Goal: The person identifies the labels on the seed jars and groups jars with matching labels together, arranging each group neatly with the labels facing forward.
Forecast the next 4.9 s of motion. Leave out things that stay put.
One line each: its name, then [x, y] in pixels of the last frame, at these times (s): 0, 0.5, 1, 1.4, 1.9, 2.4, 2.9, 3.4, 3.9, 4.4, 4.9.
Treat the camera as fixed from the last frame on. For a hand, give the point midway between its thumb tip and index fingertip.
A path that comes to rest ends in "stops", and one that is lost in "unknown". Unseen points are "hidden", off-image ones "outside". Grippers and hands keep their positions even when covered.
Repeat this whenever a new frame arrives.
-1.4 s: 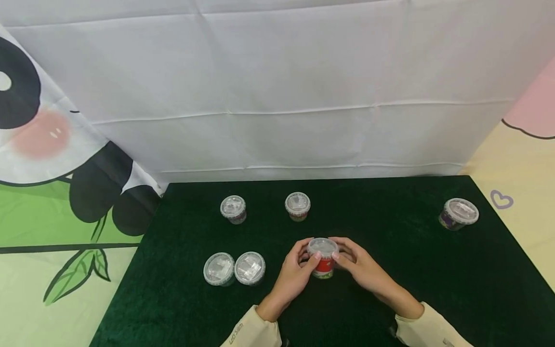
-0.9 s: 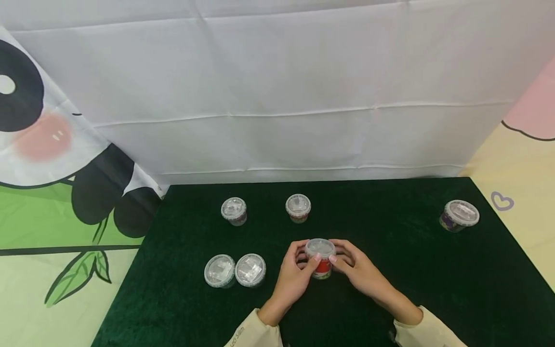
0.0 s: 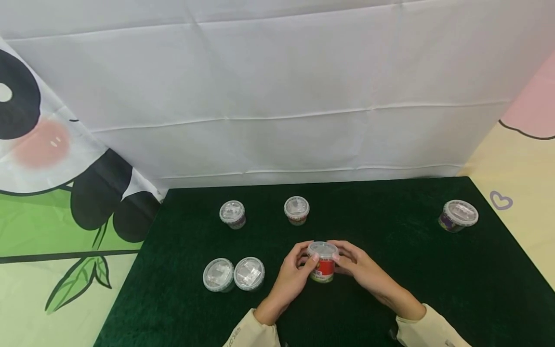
seed jar with red label: [323, 261] [322, 258] [325, 258] [325, 259] [331, 246] [337, 230] [337, 223] [335, 214] [329, 210] stops
left hand: [308, 247] [307, 246] [307, 244] [311, 245] [316, 236] [323, 225] [325, 219] [323, 212] [318, 209] stops
right hand: [322, 247] [321, 245] [324, 242] [323, 243] [328, 236] [335, 224] [335, 217] [332, 210] [326, 208] stops

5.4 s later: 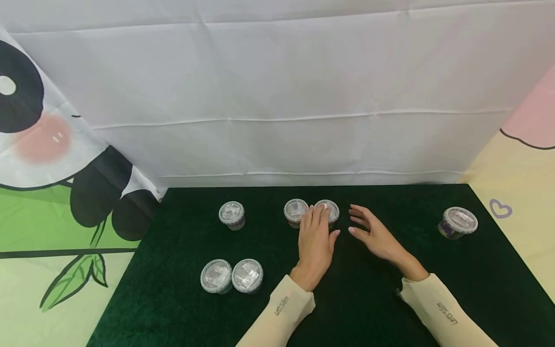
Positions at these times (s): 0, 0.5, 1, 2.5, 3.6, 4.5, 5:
left hand: [326, 218] [348, 233] [367, 242] [402, 239] [424, 234] [427, 223] [434, 221]
right hand: [342, 215] [360, 226] [384, 233] [434, 247] [471, 232] [456, 223] [453, 220]

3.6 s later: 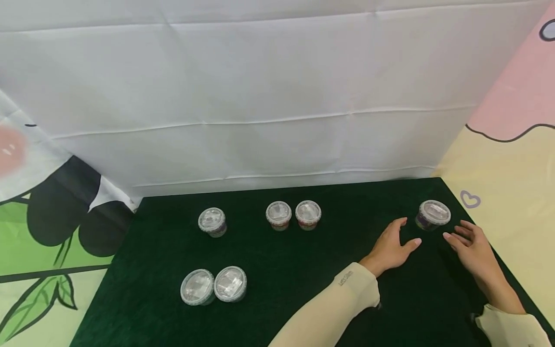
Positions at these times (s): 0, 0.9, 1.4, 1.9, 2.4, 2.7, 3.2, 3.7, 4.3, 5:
seed jar with purple label: [433, 215] [432, 215] [432, 214] [430, 216] [418, 219] [409, 223] [395, 230] [377, 235] [355, 243] [335, 250]
left hand: [404, 228] [405, 217] [412, 215] [410, 216] [399, 217] [390, 219] [377, 224] [362, 229] [341, 237] [322, 244]
right hand: [445, 224] [432, 216] [429, 213] [426, 214] [414, 216] [404, 220] [391, 225] [373, 230] [351, 236] [331, 243]

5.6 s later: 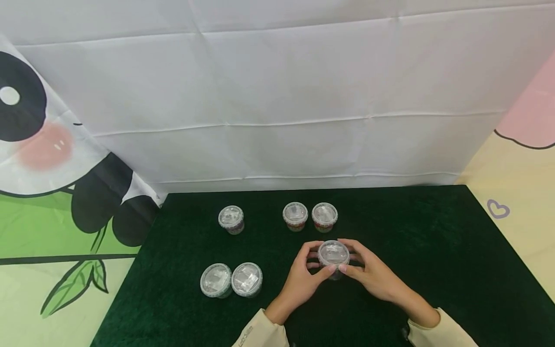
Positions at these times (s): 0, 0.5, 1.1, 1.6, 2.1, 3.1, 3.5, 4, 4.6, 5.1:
seed jar with purple label: [334, 258] [325, 261] [320, 263] [317, 264] stops
left hand: [321, 252] [313, 255] [310, 255] [307, 255] stops
right hand: [330, 251] [321, 253] [318, 254] stops

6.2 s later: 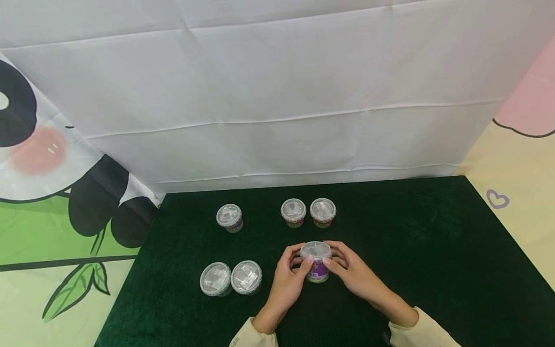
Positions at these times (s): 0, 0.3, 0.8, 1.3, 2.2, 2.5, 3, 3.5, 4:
seed jar with purple label: [317, 261] [316, 262] [317, 266] [314, 265] [314, 265] [314, 266] [305, 256] [288, 246] [274, 231]
left hand: [302, 249] [302, 251] [303, 251] [301, 253] [299, 251] [299, 251] [293, 246] [276, 239] [262, 225]
right hand: [314, 249] [313, 250] [315, 250] [313, 252] [311, 250] [312, 250] [303, 243] [287, 236] [273, 222]

